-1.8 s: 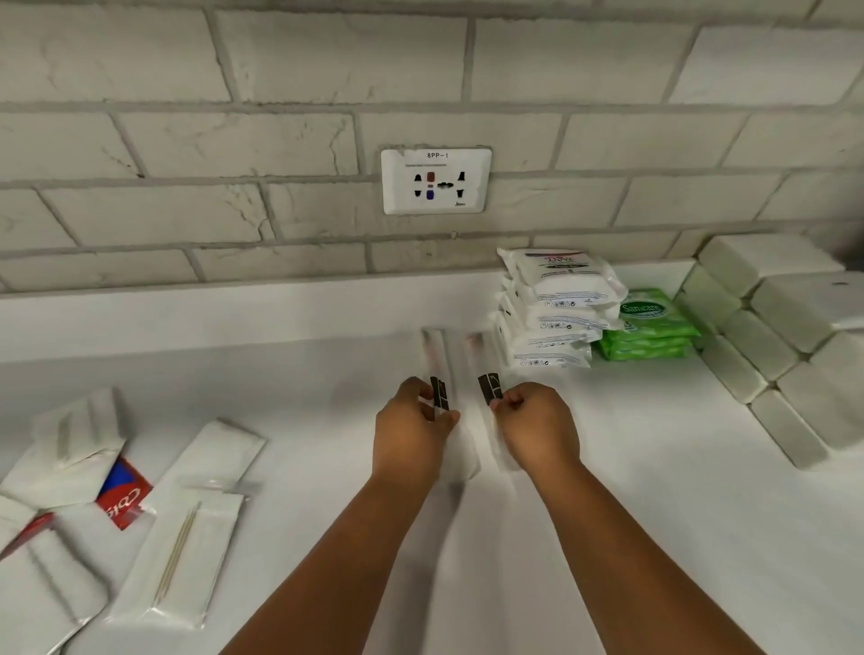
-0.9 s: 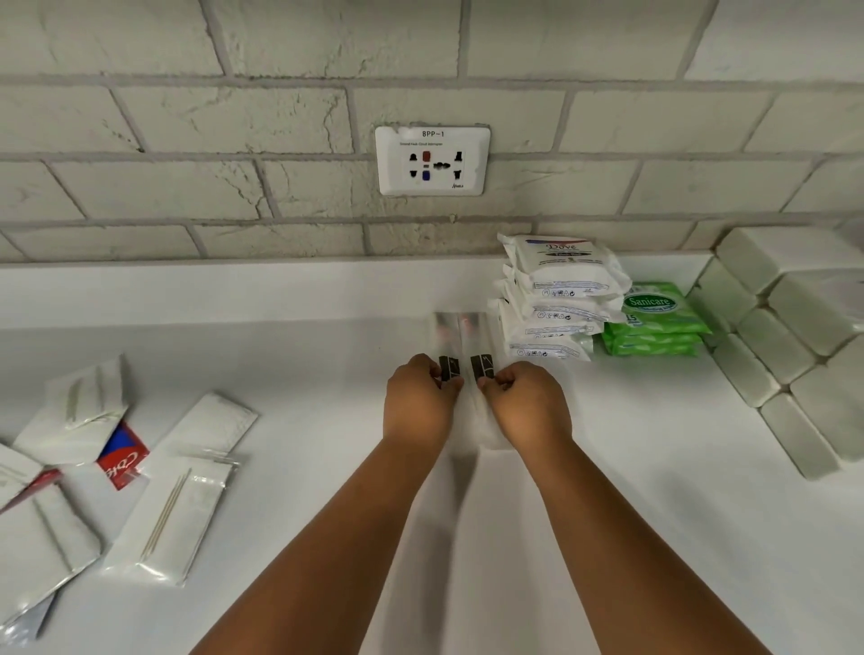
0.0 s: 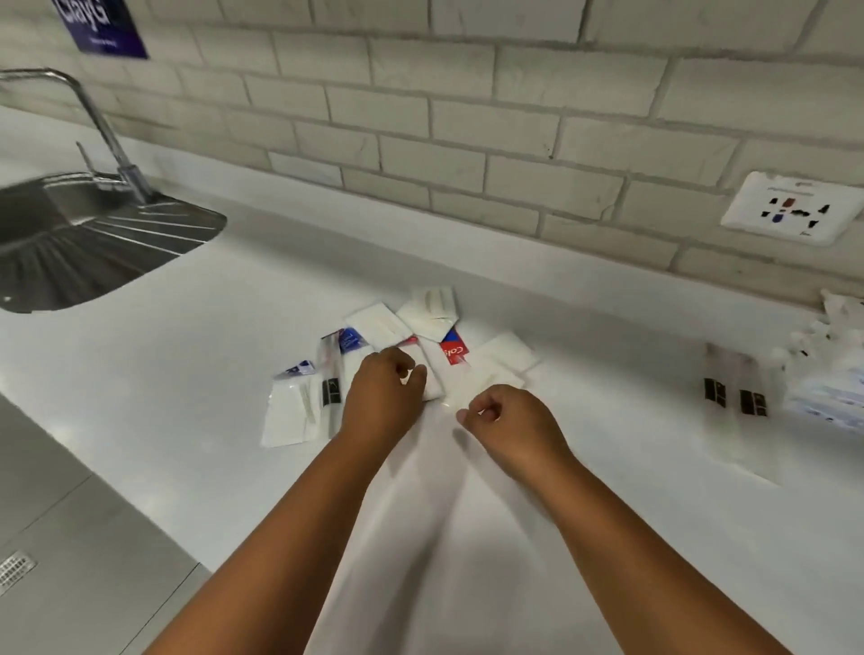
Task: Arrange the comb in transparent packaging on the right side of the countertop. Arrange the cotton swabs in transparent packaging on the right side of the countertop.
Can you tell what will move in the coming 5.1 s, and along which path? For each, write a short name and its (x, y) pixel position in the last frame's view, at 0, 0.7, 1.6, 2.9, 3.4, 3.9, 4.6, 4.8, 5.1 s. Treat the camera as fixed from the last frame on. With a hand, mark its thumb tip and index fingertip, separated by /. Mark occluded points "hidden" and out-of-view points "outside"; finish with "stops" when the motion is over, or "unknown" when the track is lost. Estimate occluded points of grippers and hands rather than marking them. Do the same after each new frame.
comb in clear sleeve with black label: (331, 396) (321, 388) (555, 402) (684, 387) stops
clear packet of cotton swabs: (479, 384) (479, 384) (479, 384) (479, 384) (479, 384) (495, 388) (508, 393) (549, 375) (611, 353)
left hand: (419, 362)/(414, 363) (330, 388)/(314, 373) (554, 403)/(545, 388) (689, 379)/(683, 371) (682, 400)/(669, 387) (491, 381)/(469, 358) (505, 385)/(488, 357) (547, 368)/(533, 346) (595, 347)/(587, 336)
right hand: (458, 407)/(471, 409) (322, 393)/(343, 391) (560, 418)/(558, 425) (717, 429)/(731, 412) (732, 425)/(742, 412) (551, 416)/(557, 397) (523, 380)/(544, 371) (563, 378)/(585, 361) (626, 355)/(645, 345)

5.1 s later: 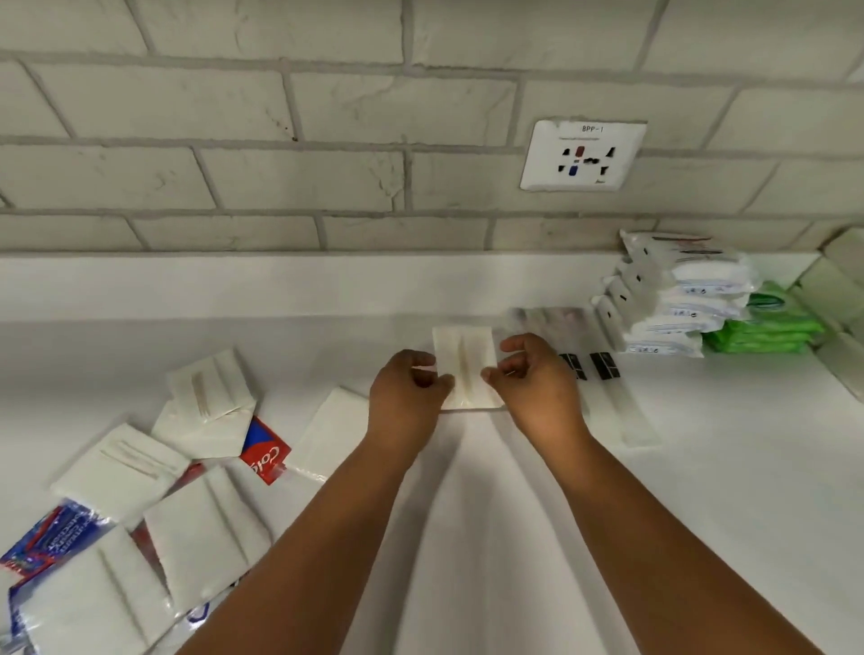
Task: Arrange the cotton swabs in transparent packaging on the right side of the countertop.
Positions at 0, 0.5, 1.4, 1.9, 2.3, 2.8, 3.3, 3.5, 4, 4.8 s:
clear packet of cotton swabs: (466, 366) (473, 347) (476, 341) (476, 341) (476, 341) (476, 341) (472, 338) (473, 337) (478, 343) (478, 343)
clear packet of cotton swabs: (329, 434) (329, 434) (346, 439) (385, 447) (408, 410) (414, 349) (421, 345) (420, 344) (412, 345) (412, 345)
left hand: (449, 375)/(435, 361) (460, 350)/(448, 330) (351, 432)/(316, 410) (384, 441)/(380, 426) (374, 403)/(367, 397) (396, 354)/(387, 343) (422, 359)/(417, 344) (429, 362)/(422, 349) (405, 365)/(396, 352) (188, 563)/(137, 552)
right hand: (485, 370)/(499, 350) (498, 340)/(494, 340) (371, 428)/(385, 400) (414, 413)/(397, 451) (427, 416)/(436, 395) (430, 353)/(435, 340) (466, 369)/(467, 356) (467, 368)/(469, 355) (444, 380)/(447, 366) (215, 554)/(265, 505)

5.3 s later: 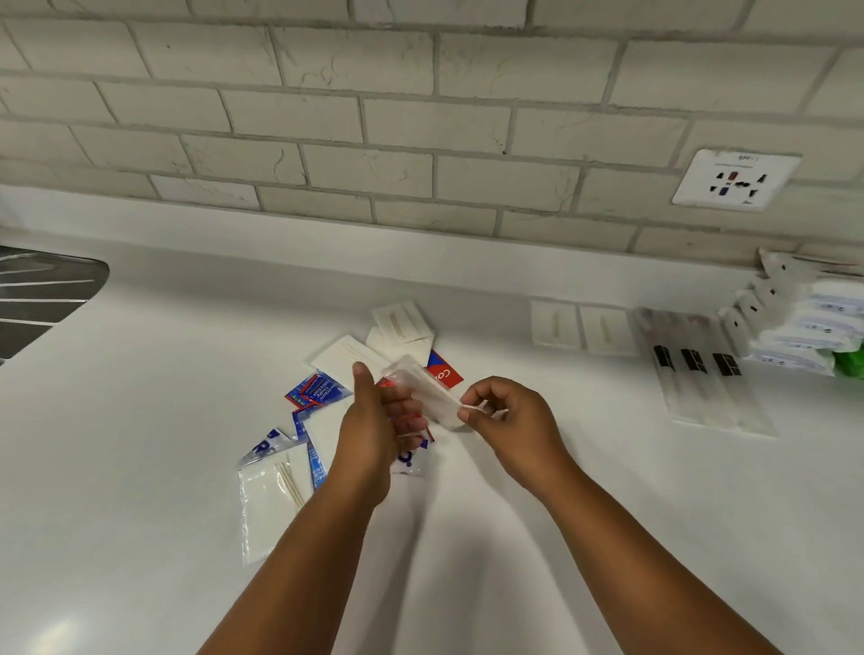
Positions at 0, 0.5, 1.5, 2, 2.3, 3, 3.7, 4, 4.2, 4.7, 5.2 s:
clear packet of cotton swabs: (427, 392) (498, 429) (615, 338) (607, 331) (607, 332) (614, 326) stops
clear packet of cotton swabs: (275, 500) (275, 500) (275, 500) (275, 500) (275, 500) (275, 500) (288, 490) (287, 496) (286, 494) (331, 432) (517, 363)
left hand: (361, 367)/(412, 397) (483, 395)/(483, 406) (610, 332)/(599, 322) (597, 323)/(590, 315) (596, 319)/(588, 313) (428, 338)/(429, 345) (276, 494)/(230, 492) (278, 499)/(244, 503) (279, 501)/(245, 503) (315, 446)/(307, 483) (502, 366)/(492, 376)
right hand: (460, 411)/(464, 408) (533, 431)/(533, 420) (643, 339)/(646, 332) (633, 324)/(633, 318) (635, 323)/(633, 322) (461, 370)/(465, 365) (293, 492)/(323, 472) (291, 497)/(318, 483) (296, 494)/(312, 486) (357, 433)/(363, 432) (534, 369)/(555, 357)

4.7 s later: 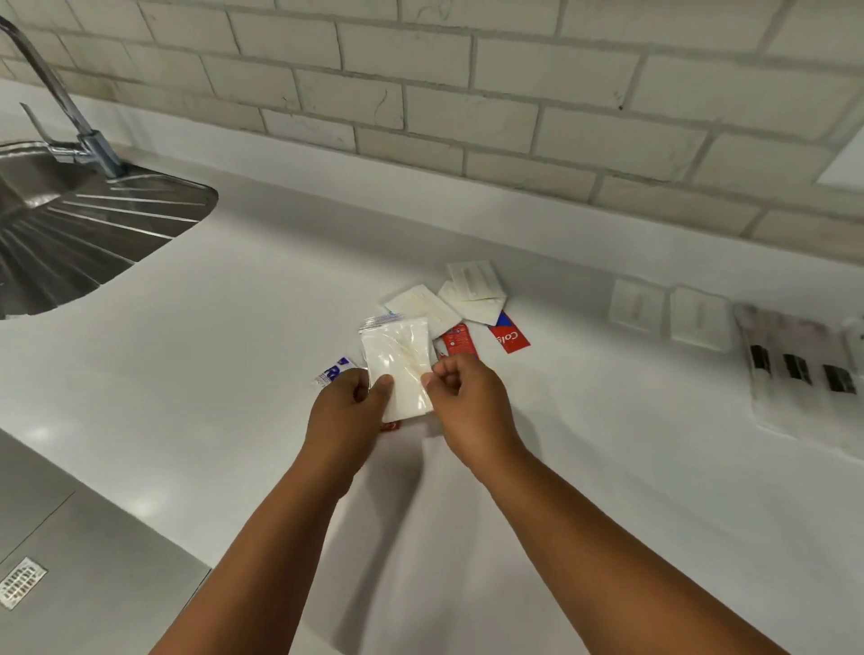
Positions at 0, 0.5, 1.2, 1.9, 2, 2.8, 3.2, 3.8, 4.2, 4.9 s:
clear packet of cotton swabs: (398, 367) (601, 331) (647, 294) (635, 291) (635, 291) (635, 291) (635, 291) hidden hidden hidden
clear packet of cotton swabs: (474, 280) (474, 280) (474, 280) (474, 280) (474, 280) (472, 275) (523, 262) (644, 297) (637, 300) (636, 297)
left hand: (384, 377)/(373, 408) (576, 334)/(563, 344) (627, 298)/(614, 289) (613, 282)/(595, 274) (589, 265)/(572, 260) (478, 280)/(445, 278) (509, 258)/(498, 265) (629, 290)/(619, 284) (619, 295)/(608, 290) (518, 264)/(508, 269)
right hand: (424, 372)/(430, 372) (611, 342)/(637, 334) (665, 301)/(665, 294) (651, 286)/(648, 286) (627, 274)/(625, 276) (487, 278)/(501, 283) (546, 267)/(549, 273) (667, 300)/(674, 295) (658, 302)/(663, 300) (565, 287)/(571, 282)

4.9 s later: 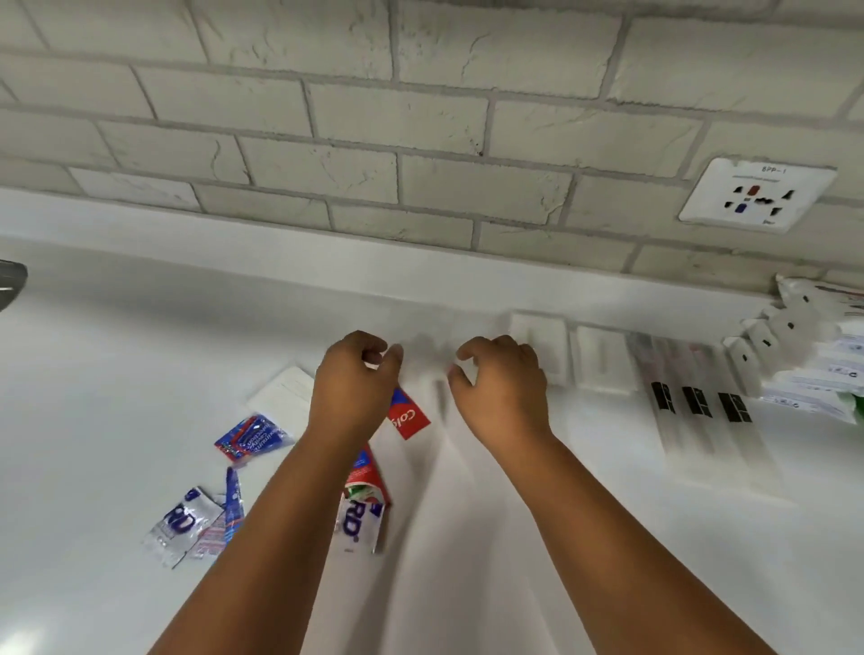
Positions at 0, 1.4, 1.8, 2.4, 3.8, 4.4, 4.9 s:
clear packet of cotton swabs: (262, 479) (393, 492) (509, 454) (594, 485) (601, 356) (606, 350) (606, 350)
left hand: (395, 341)/(386, 345) (354, 537)/(363, 509) (452, 476)/(454, 459) (581, 432)/(599, 426) (582, 384)/(580, 369) (581, 377)/(566, 359) (404, 372)/(390, 360)
right hand: (452, 359)/(460, 348) (409, 460)/(409, 469) (531, 473)/(554, 471) (635, 475)/(643, 443) (624, 351)/(633, 345) (618, 348)/(628, 340) (457, 370)/(472, 358)

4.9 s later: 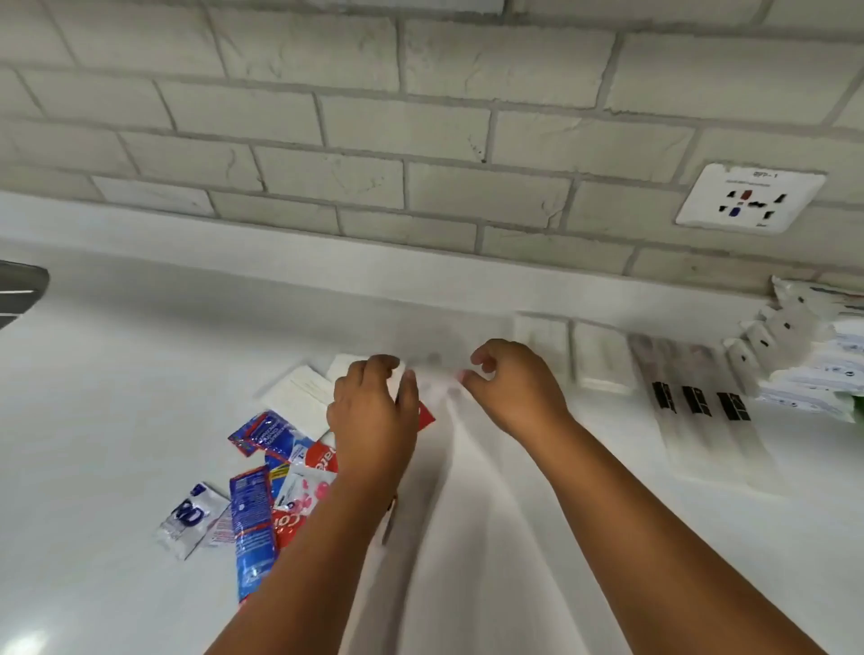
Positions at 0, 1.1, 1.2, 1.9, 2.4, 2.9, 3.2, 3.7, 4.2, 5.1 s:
clear packet of cotton swabs: (300, 398) (307, 385) (314, 376) (519, 363) (543, 340) (539, 342) stops
clear packet of cotton swabs: (343, 367) (343, 367) (343, 367) (343, 367) (343, 367) (343, 367) (343, 367) (370, 378) (363, 375) (591, 336)
left hand: (407, 369)/(394, 358) (302, 411)/(262, 394) (302, 401)/(267, 388) (502, 362)/(486, 349) (528, 331)/(513, 326) (518, 329)/(503, 327) (483, 315)/(471, 319) (366, 373)/(337, 349) (358, 384)/(321, 348) (569, 333)/(556, 315)
right hand: (459, 367)/(473, 357) (318, 396)/(339, 379) (326, 390)/(345, 377) (529, 377)/(541, 377) (556, 347)/(565, 335) (554, 344)/(562, 336) (530, 336)/(537, 327) (384, 378)/(401, 351) (372, 381)/(392, 355) (612, 349)/(625, 347)

